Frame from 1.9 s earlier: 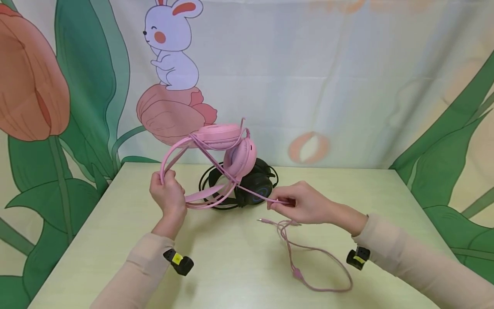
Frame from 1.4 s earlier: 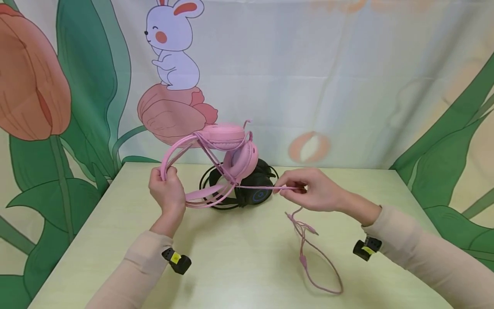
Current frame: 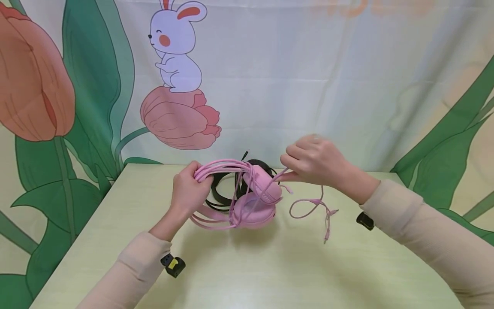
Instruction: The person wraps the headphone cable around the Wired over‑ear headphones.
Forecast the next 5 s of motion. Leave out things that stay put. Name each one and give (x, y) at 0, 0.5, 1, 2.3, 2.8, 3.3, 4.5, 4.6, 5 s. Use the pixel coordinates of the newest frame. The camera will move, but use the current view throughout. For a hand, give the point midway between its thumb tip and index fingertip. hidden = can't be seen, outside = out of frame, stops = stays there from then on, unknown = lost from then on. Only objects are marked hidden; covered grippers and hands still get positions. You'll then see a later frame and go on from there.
pink wired over-ear headphones: (242, 194) (252, 207) (251, 218) (264, 217) (264, 201) (247, 179) (239, 177) (238, 177) (229, 175)
left hand: (208, 174) (217, 183) (217, 191) (214, 194) (211, 188) (200, 180) (198, 180) (196, 180) (189, 178)

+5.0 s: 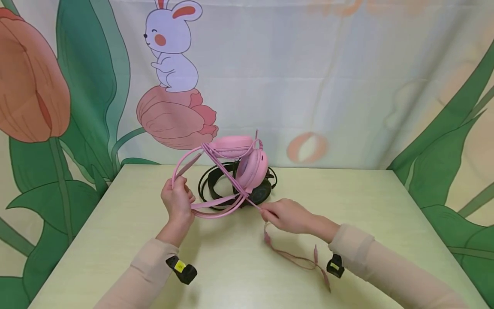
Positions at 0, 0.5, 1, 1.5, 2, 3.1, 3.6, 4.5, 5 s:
pink wired over-ear headphones: (227, 174) (212, 166) (210, 165) (216, 168) (232, 183) (257, 206) (260, 214) (265, 209) (262, 191)
left hand: (187, 178) (173, 176) (171, 173) (177, 172) (193, 173) (220, 183) (219, 190) (214, 188) (211, 183)
right hand: (257, 210) (262, 209) (266, 201) (270, 169) (275, 162) (277, 157) (275, 157) (268, 176) unknown

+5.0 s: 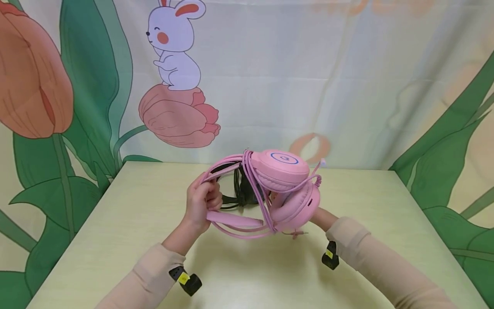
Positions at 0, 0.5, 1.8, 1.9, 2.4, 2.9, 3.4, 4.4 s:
pink wired over-ear headphones: (264, 192) (255, 180) (232, 176) (233, 177) (238, 186) (245, 198) (253, 203) (259, 197)
left hand: (213, 183) (206, 181) (192, 177) (193, 178) (199, 183) (208, 190) (214, 195) (216, 198)

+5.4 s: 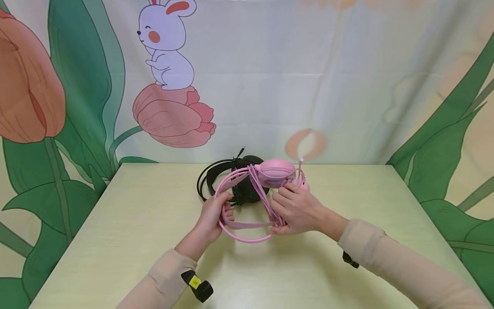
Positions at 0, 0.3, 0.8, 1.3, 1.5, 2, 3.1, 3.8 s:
pink wired over-ear headphones: (264, 197) (267, 199) (277, 194) (306, 176) (315, 172) (325, 172) (319, 182) (318, 184)
left hand: (226, 194) (232, 191) (236, 187) (218, 189) (214, 194) (209, 200) (208, 191) (213, 189)
right hand: (264, 210) (267, 209) (275, 204) (296, 185) (302, 181) (308, 181) (303, 187) (302, 180)

